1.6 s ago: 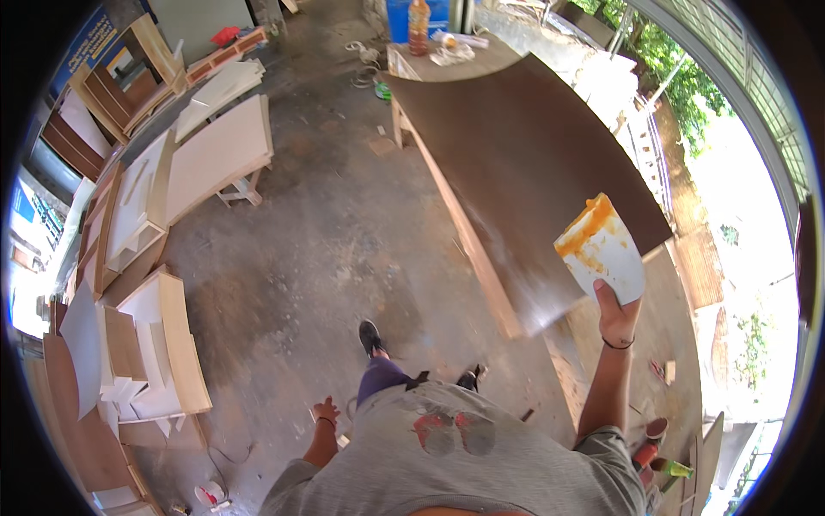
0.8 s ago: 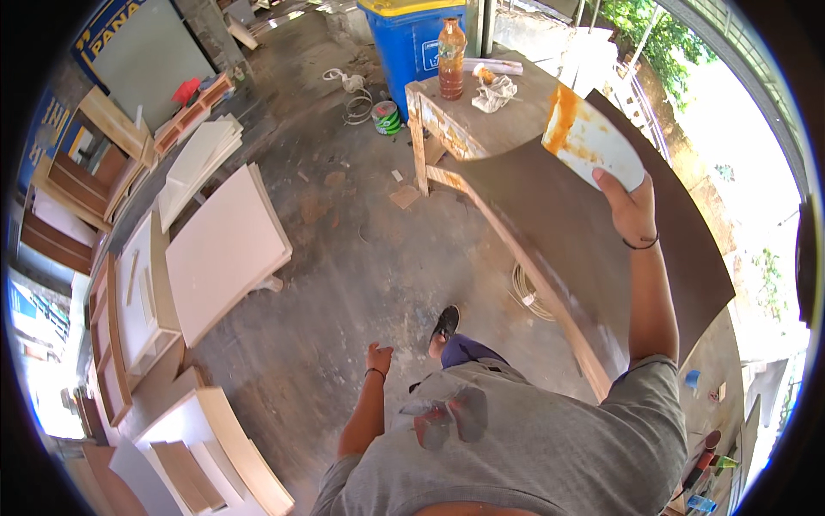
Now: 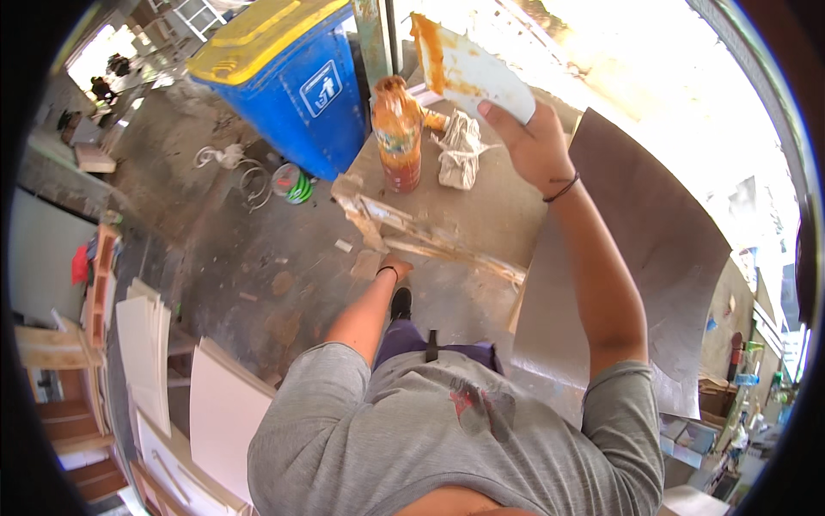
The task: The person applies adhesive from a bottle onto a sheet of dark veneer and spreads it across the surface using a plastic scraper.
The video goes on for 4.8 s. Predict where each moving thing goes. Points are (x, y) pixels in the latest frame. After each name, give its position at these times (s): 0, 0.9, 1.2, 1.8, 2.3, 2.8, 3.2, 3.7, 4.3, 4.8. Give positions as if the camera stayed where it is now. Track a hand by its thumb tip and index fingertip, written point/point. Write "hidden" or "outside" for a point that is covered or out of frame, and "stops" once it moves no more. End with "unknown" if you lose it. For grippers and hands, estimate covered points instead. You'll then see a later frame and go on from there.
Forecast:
white plastic glue scraper: (470, 72) (426, 101) (442, 102) (488, 83) (418, 128) (515, 230) (615, 412) (628, 415) (621, 395) (626, 390)
plastic bottle of orange adhesive: (398, 134) (398, 134) (398, 134) (392, 126) (385, 124) (394, 133) (404, 153) stops
glossy dark brown veneer sheet: (632, 264) (632, 264) (632, 264) (632, 264) (632, 264) (632, 264) (632, 264) (614, 277) (617, 275) (631, 269)
left hand: (414, 268)/(394, 256) (416, 231)/(419, 232) (410, 231)/(413, 235) (405, 164)/(368, 111) (404, 162)/(369, 118) (395, 171)/(371, 146) (473, 227)/(459, 201) (542, 171)/(529, 172) (565, 171)/(566, 183) (604, 152)/(602, 161)
right hand: (487, 107)/(484, 93) (455, 114)/(431, 91) (485, 119)/(447, 95) (513, 112)/(496, 91) (436, 164)/(424, 127) (509, 270)/(523, 241) (623, 437)/(627, 418) (627, 433)/(632, 414) (624, 412)/(625, 394) (628, 406)/(630, 389)

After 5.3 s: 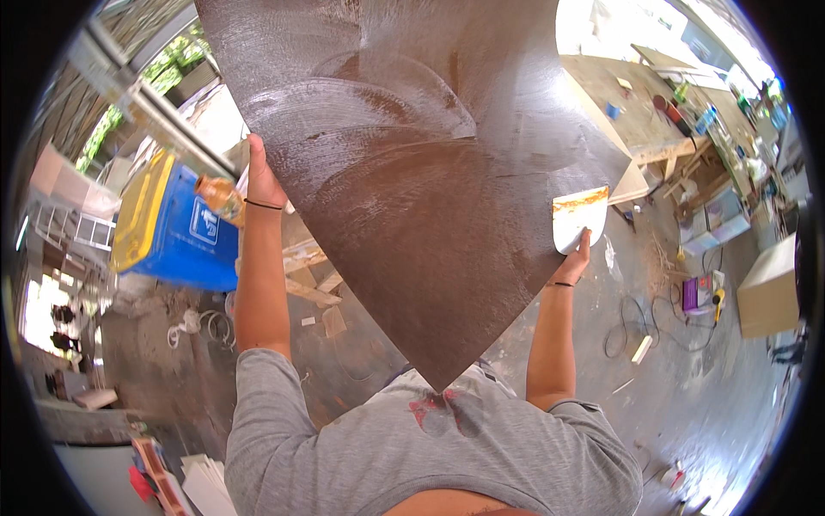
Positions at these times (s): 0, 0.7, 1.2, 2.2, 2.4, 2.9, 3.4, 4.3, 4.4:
white plastic glue scraper: (579, 218) (547, 243) (299, 416) outside outside outside (189, 208) hidden hidden
glossy dark brown veneer sheet: (412, 148) (319, 405) (298, 510) outside outside outside outside stops
left hand: (248, 133)/(283, 116) (211, 496)/(202, 446) outside outside outside outside outside/(418, 503) (538, 504)/(537, 484) (560, 486)/(558, 466)
right hand: (589, 230)/(578, 218) (569, 267)/(548, 231) (316, 405)/(300, 380) outside/(308, 513) outside/(308, 514) (299, 504)/(300, 501) (210, 200)/(210, 187) (291, 388)/(286, 382) (341, 458)/(334, 456)

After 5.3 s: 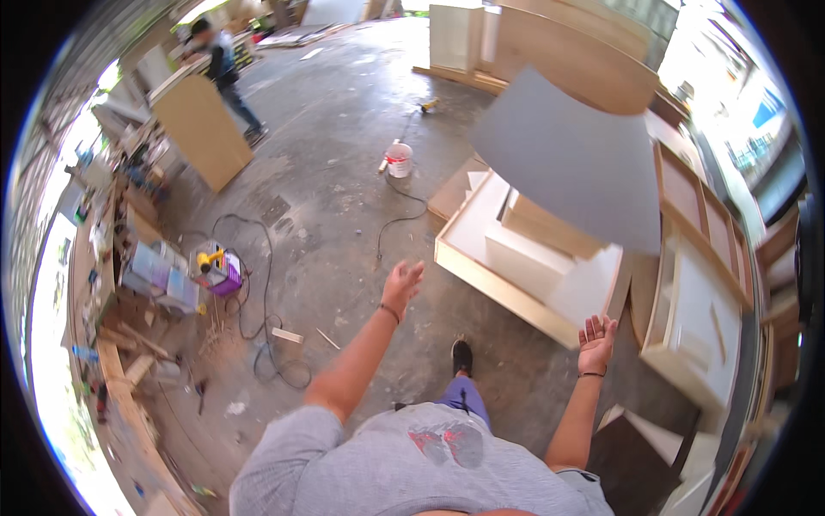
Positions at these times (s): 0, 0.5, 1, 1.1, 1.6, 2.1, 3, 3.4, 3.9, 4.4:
matte gray-brown veneer sheet: (574, 161) (570, 165) (572, 146) (549, 142) (351, 193) (213, 492) outside outside outside outside
left hand: (421, 265)/(407, 263) (475, 149)/(463, 152) (468, 101)/(469, 102) (443, 97)/(443, 94) (225, 284)/(209, 279) outside unknown
right hand: (613, 326)/(602, 319) (628, 248)/(625, 245) (644, 225)/(637, 214) (635, 217)/(628, 206) (522, 205)/(503, 206) (320, 339)/(298, 341) outside outside outside (141, 472)/(139, 471)

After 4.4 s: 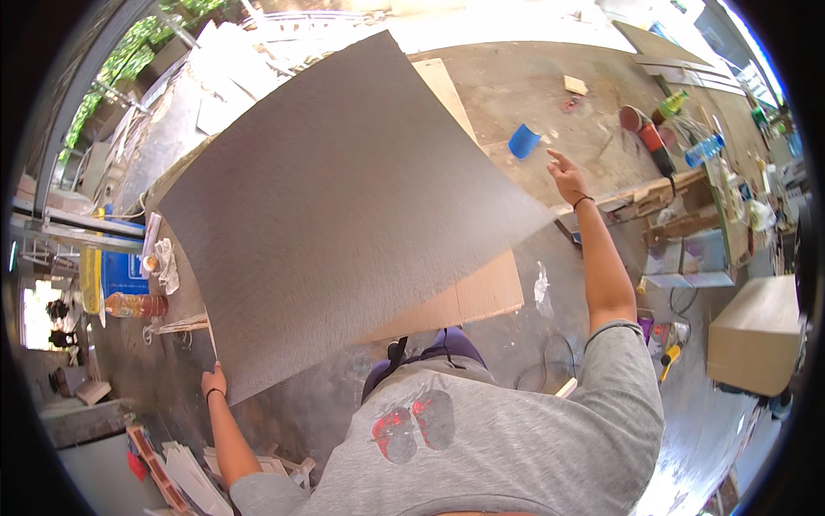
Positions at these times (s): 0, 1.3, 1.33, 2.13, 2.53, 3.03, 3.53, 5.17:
matte gray-brown veneer sheet: (342, 213) (315, 233) (322, 236) (320, 237) (326, 228) (307, 250) (271, 245) (344, 212)
small blue pad: (523, 142) (223, 316) (229, 311) (467, 280) (468, 254) (223, 337) (259, 226) (211, 270)
left hand: (216, 361)/(210, 371) (221, 332)/(219, 329) (221, 332)/(219, 329) (219, 325)/(214, 322) (220, 328)/(214, 324) (205, 329)/(217, 319) (208, 330)/(218, 322) (223, 329)/(218, 340)
right hand: (548, 165)/(548, 151) (238, 322)/(227, 305) (241, 321)/(231, 302) (453, 270)/(477, 256) (471, 254)/(490, 243) (246, 357)/(235, 339) (276, 239)/(281, 215) (219, 290)/(205, 282)

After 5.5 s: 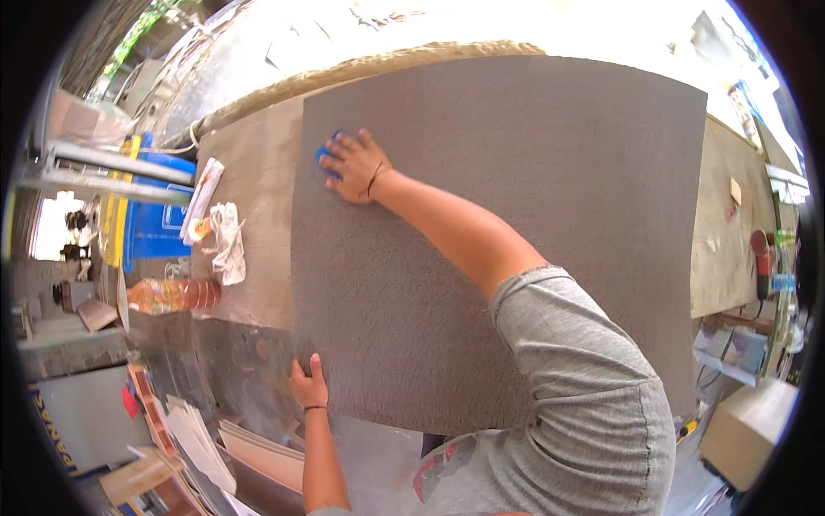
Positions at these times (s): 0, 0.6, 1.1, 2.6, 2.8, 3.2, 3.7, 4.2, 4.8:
matte gray-brown veneer sheet: (496, 232) (471, 230) (487, 232) (470, 226) (454, 223) (447, 234) (483, 244) (484, 225) (477, 234)
small blue pad: (331, 154) (359, 202) (392, 259) (318, 358) (291, 247) (306, 127) (458, 94) (595, 161) (690, 241)
left hand: (316, 355)/(295, 360) (307, 355)/(289, 359) (302, 352)/(281, 354) (307, 360)/(305, 356) (323, 353)/(313, 356) (320, 358)/(310, 361) (312, 358)/(310, 366) (308, 353)/(301, 356) (313, 345)/(308, 343)
right hand: (330, 179)/(322, 154) (700, 183)/(707, 179) (417, 263)/(408, 231) (355, 364)/(331, 353) (326, 256)/(308, 240) (319, 138)/(311, 121) (491, 117)/(495, 93) (726, 257)/(726, 260) (677, 234)/(682, 236)

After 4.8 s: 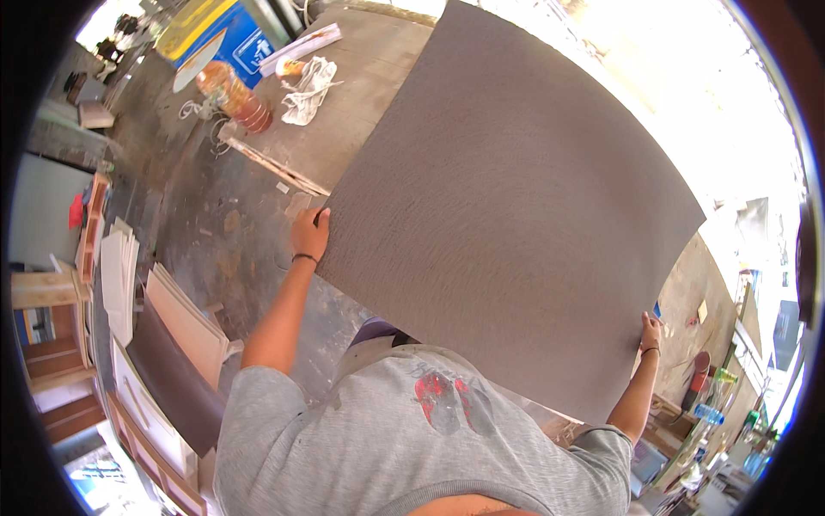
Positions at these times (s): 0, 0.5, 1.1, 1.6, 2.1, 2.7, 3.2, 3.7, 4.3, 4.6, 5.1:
white plastic glue scraper: (197, 62) (197, 62) (197, 62) (197, 62) (235, 74) (302, 223) (590, 492) (593, 496) (584, 509) (597, 506) (641, 459)
plastic bottle of orange adhesive: (233, 97) (233, 97) (233, 97) (227, 100) (224, 126) (284, 158) (319, 79) (401, 46) (612, 66) (470, 8) (444, 41)
matte gray-brown veneer sheet: (503, 213) (505, 219) (521, 210) stops
left hand: (325, 214)/(318, 212) (307, 226)/(296, 218) (320, 338)/(338, 349) (247, 113)/(217, 98) (252, 131)/(232, 103) (273, 174)/(277, 122) (303, 104)/(344, 64) (386, 78)/(412, 52) (592, 60)/(616, 38) (468, 23)/outside (445, 63)/(459, 5)
right hand: (642, 310)/(643, 317) (644, 297)/(658, 298) (637, 240)/(638, 231) (372, 269)/(382, 257) (304, 291)/(317, 273) (394, 252)/(372, 238) (569, 485)/(569, 473) (572, 492)/(573, 481) (565, 505)/(567, 495) (577, 499)/(580, 486) (610, 439)/(621, 434)

